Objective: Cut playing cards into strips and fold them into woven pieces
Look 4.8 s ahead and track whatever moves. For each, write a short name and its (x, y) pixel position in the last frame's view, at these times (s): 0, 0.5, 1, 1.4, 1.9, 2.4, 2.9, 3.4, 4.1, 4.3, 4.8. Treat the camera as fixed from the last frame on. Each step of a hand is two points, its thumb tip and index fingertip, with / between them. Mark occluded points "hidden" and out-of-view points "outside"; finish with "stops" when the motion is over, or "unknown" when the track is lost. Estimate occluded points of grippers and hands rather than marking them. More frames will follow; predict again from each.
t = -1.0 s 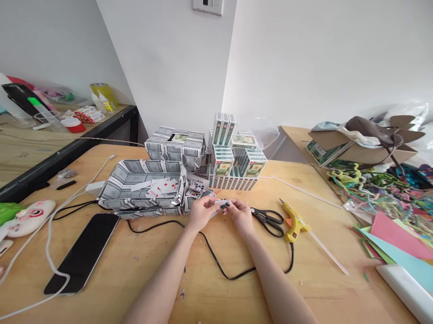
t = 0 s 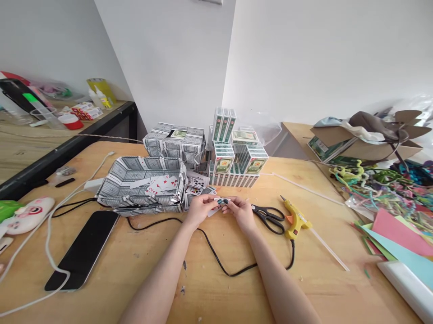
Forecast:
left hand: (220, 202)/(220, 199) (221, 204)/(222, 199) (219, 203)/(221, 200) (218, 204)/(219, 201) (223, 202)/(225, 195) (223, 203)/(221, 189) (219, 200)/(217, 188) (218, 201)/(220, 193) (216, 202)/(220, 197) (218, 201)/(218, 193) (221, 203)/(224, 197)
right hand: (227, 201)/(224, 201) (228, 200)/(225, 200) (225, 203)/(222, 200) (221, 208)/(218, 200) (226, 205)/(219, 196) (224, 207)/(215, 200) (222, 205)/(216, 196) (226, 205)/(220, 198) stops

